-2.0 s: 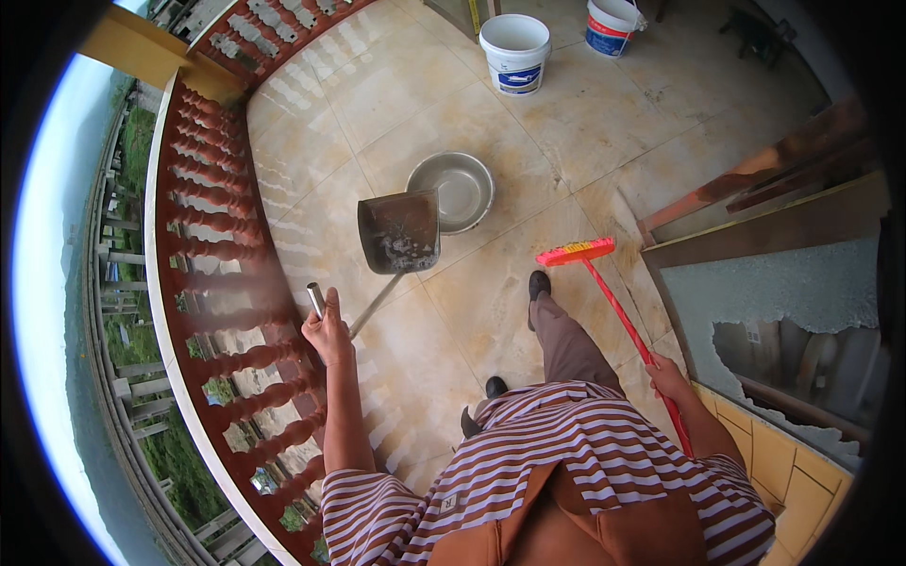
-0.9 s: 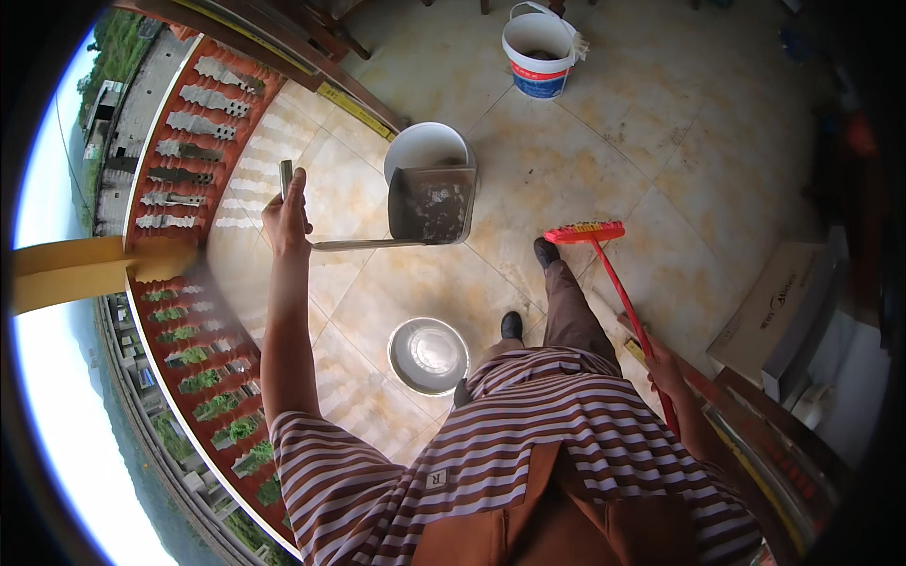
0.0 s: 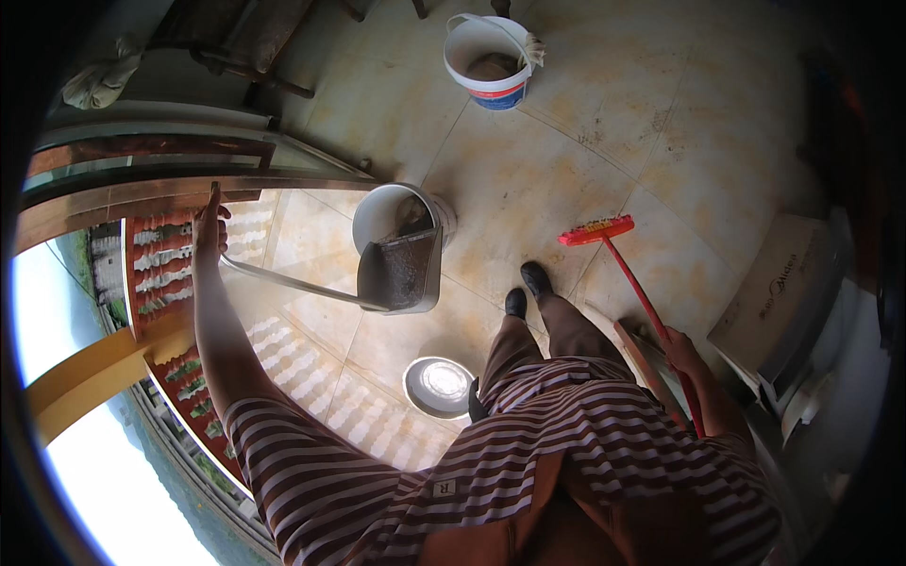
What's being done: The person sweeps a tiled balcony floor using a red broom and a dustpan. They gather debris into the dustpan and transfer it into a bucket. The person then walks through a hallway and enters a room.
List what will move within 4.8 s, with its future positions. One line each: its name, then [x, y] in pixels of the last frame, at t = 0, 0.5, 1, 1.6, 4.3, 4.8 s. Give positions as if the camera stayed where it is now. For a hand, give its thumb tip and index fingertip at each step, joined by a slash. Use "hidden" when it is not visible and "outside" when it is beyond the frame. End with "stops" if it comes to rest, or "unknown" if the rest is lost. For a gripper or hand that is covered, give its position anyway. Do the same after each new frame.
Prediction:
red broom: [603, 235] [624, 261] [660, 288] [710, 291] hidden hidden
long-handled metal dustpan: [401, 272] [400, 277] [443, 298] [623, 191] hidden hidden
left hand: [217, 186]/[221, 215] [225, 185]/[228, 214] [287, 248]/[289, 283] [546, 165]/[535, 177] unknown
right hand: [663, 340]/[658, 333] [643, 351]/[643, 344] [656, 378]/[658, 374] [706, 373]/[704, 375] unknown

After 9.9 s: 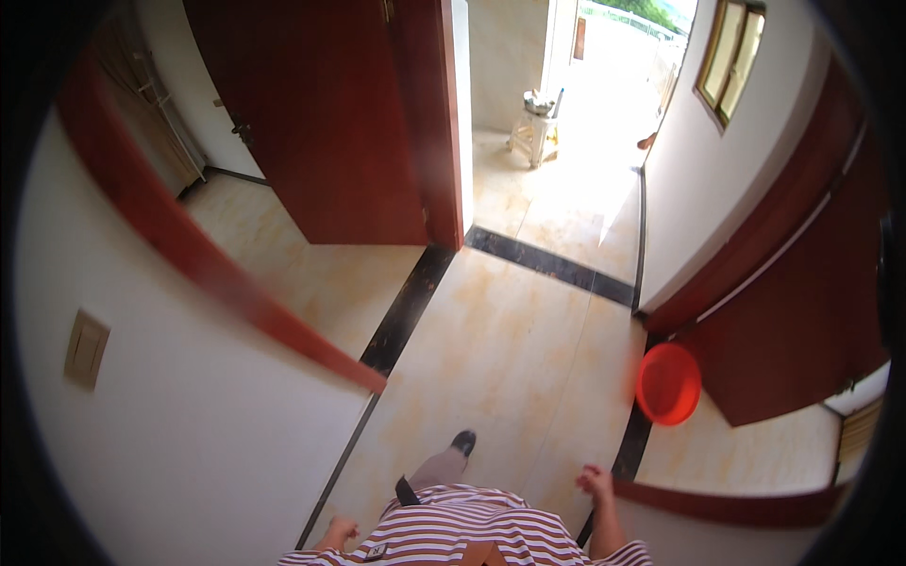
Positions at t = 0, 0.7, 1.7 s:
left hand: [360, 524]/[361, 530] [473, 256]/[472, 257] [451, 106]/[449, 109]
right hand: [584, 472]/[584, 466] [628, 270]/[626, 271] [550, 124]/[549, 126]

